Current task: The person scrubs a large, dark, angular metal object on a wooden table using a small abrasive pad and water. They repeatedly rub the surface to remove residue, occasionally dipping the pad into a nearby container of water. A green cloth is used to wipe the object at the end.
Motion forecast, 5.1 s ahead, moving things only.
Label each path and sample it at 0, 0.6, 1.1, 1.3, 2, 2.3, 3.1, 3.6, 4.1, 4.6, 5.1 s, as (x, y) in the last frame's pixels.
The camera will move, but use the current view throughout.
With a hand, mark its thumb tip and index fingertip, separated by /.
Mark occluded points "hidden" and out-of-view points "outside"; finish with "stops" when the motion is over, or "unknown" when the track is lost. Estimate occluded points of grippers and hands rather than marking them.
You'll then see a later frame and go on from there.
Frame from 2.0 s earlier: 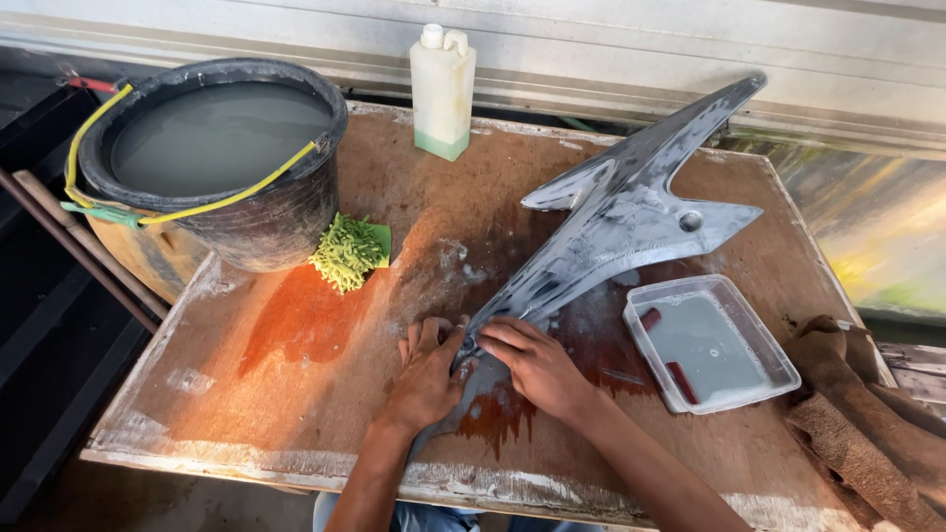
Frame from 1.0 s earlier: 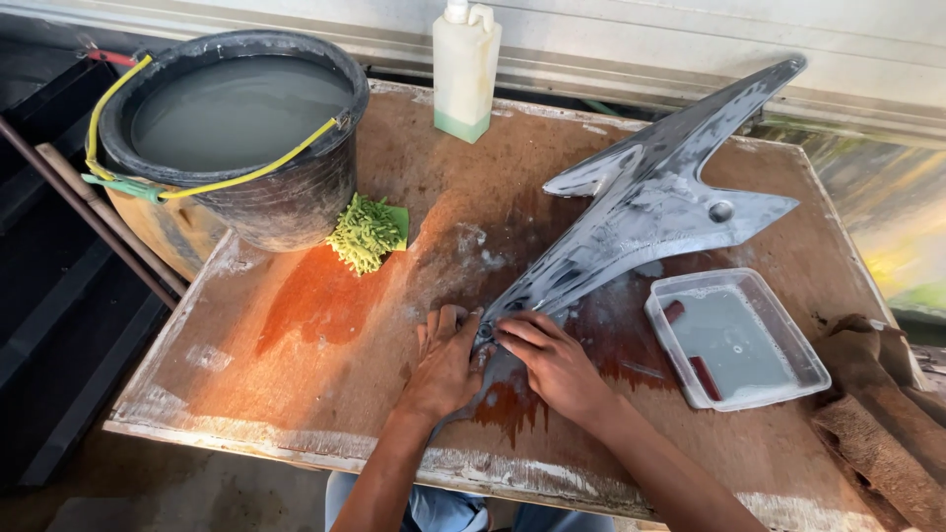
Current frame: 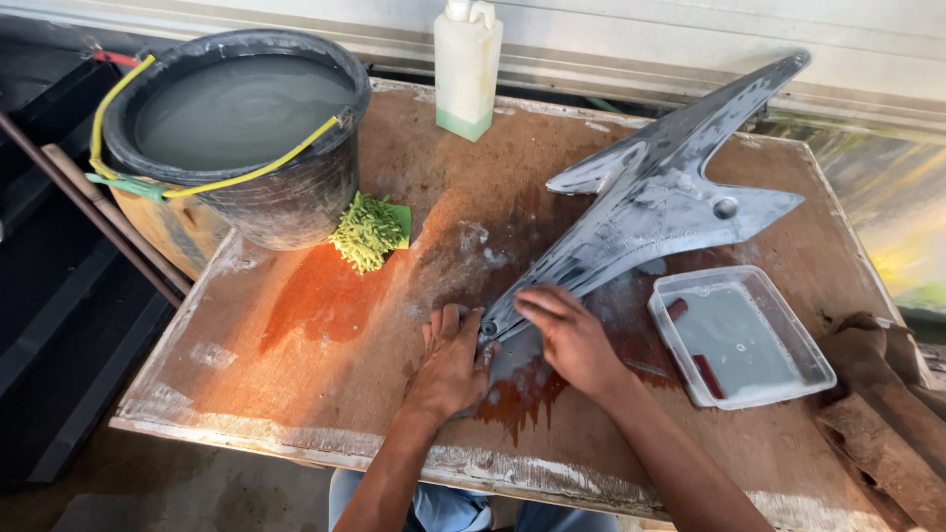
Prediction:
gray angular fairing panel: (650, 205) (652, 215) (650, 213) (645, 217) (648, 220) (649, 220) (651, 218) (651, 217) (651, 226) stops
small abrasive pad: hidden hidden hidden hidden (461, 325) (460, 325) hidden hidden hidden hidden (686, 309)
left hand: (494, 351)/(482, 315) (474, 315)/(481, 292) (469, 339)/(476, 287) (466, 340)/(472, 282) (415, 294)/(474, 281) (404, 292)/(473, 281) (406, 289)/(477, 284) (482, 340)/(480, 289) (496, 328)/(478, 288) (493, 330)/(478, 292) (484, 336)/(466, 302)
right hand: (542, 321)/(512, 313) (522, 334)/(491, 325) (517, 335)/(489, 328) (550, 320)/(526, 310) (493, 330)/(465, 321) (489, 333)/(464, 325) (504, 316)/(476, 306) (522, 315)/(484, 299) (534, 323)/(501, 303) (661, 284)/(668, 281) (695, 334)/(695, 319)

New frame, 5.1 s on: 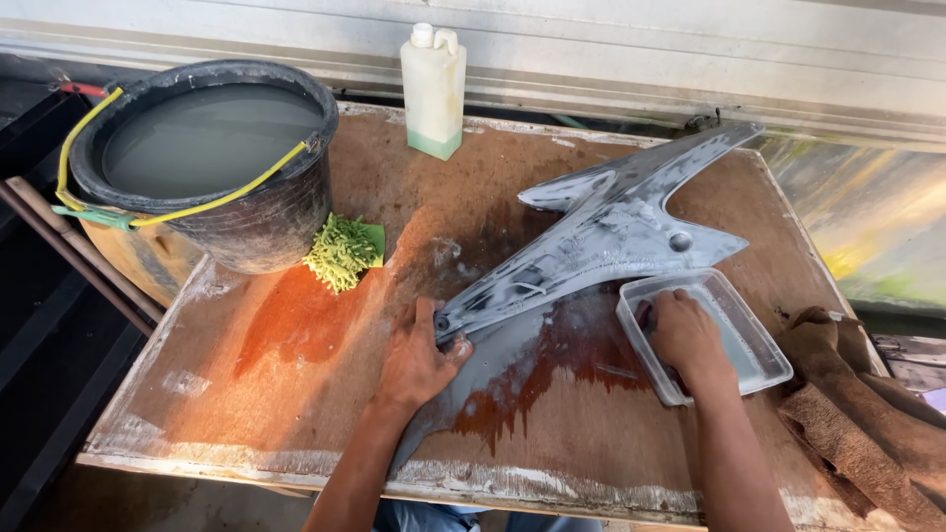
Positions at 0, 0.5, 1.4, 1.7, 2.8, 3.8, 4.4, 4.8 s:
small abrasive pad: (653, 306) (651, 274) (523, 267) hidden hidden hidden (539, 289) (540, 286)
left hand: (459, 344)/(439, 312) (467, 340)/(446, 307) (462, 346)/(454, 308) (463, 346)/(458, 306) (459, 342)/(464, 311) stops
right hand: (663, 329)/(663, 315) (657, 290)/(648, 278) (527, 289)/(512, 277) (531, 304)/(509, 294) (506, 335)/(497, 327) (514, 333)/(497, 332) (551, 309)/(528, 303) (548, 309)/(523, 294)

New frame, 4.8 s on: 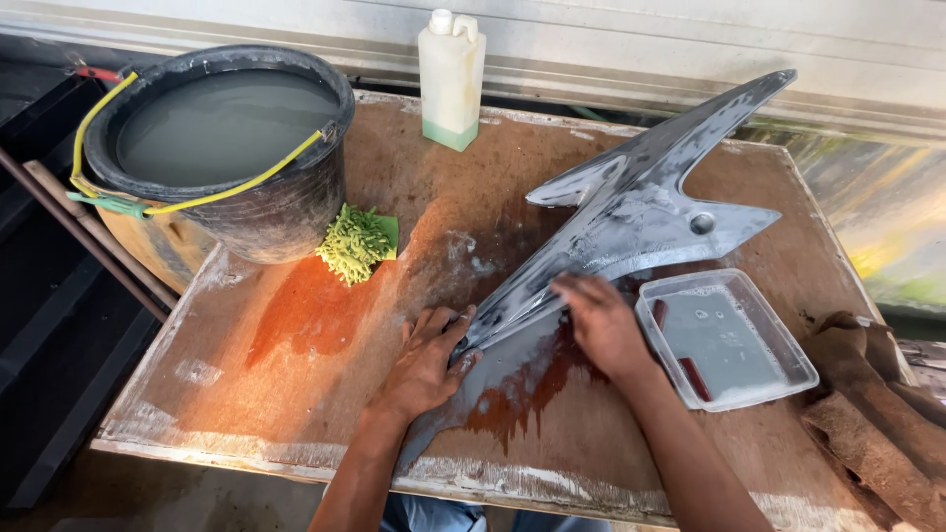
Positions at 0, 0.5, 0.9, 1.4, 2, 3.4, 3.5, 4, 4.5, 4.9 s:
small abrasive pad: (557, 284) (536, 283) (535, 274) hidden hidden (524, 284) (504, 307) (531, 278) (510, 302) (529, 282)
right hand: (565, 308)/(540, 291) (538, 303)/(523, 290) (555, 303)/(524, 281) (532, 331)/(499, 315) (531, 323)/(493, 306) (542, 302)/(515, 291) (532, 314)/(503, 306) (551, 301)/(522, 286) (535, 309)/(511, 302) (544, 300)/(521, 289)

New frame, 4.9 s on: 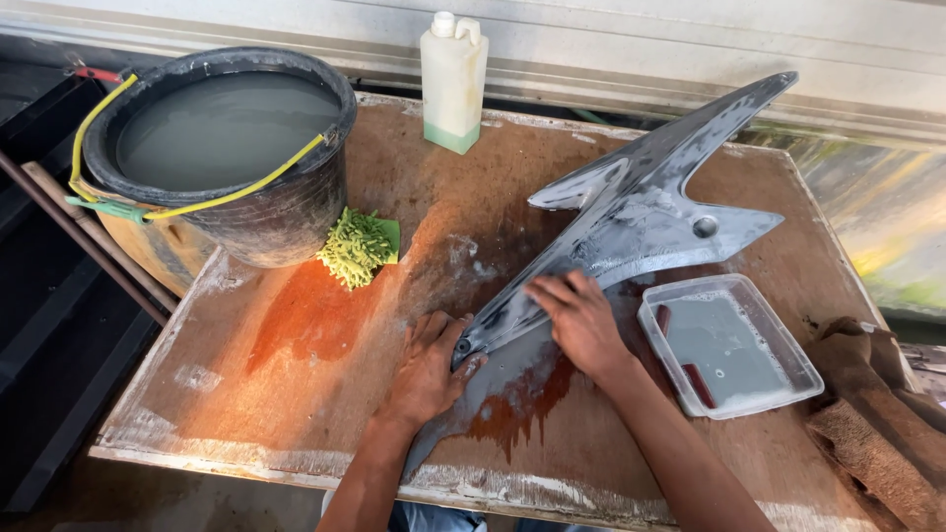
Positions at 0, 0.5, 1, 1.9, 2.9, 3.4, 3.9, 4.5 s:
green shaggy microfiber cloth: (358, 247) (358, 247) (358, 247) (358, 247) (358, 247) (367, 242) (445, 306) (471, 431)
small abrasive pad: (531, 287) (513, 304) (520, 298) (533, 286) stops
left hand: (481, 356)/(471, 322) (482, 354)/(470, 322) (480, 356)/(470, 322) (486, 357)/(468, 321) (479, 329)/(460, 300) (383, 263)/(373, 245) (461, 301)/(448, 302) (503, 462)/(496, 439)

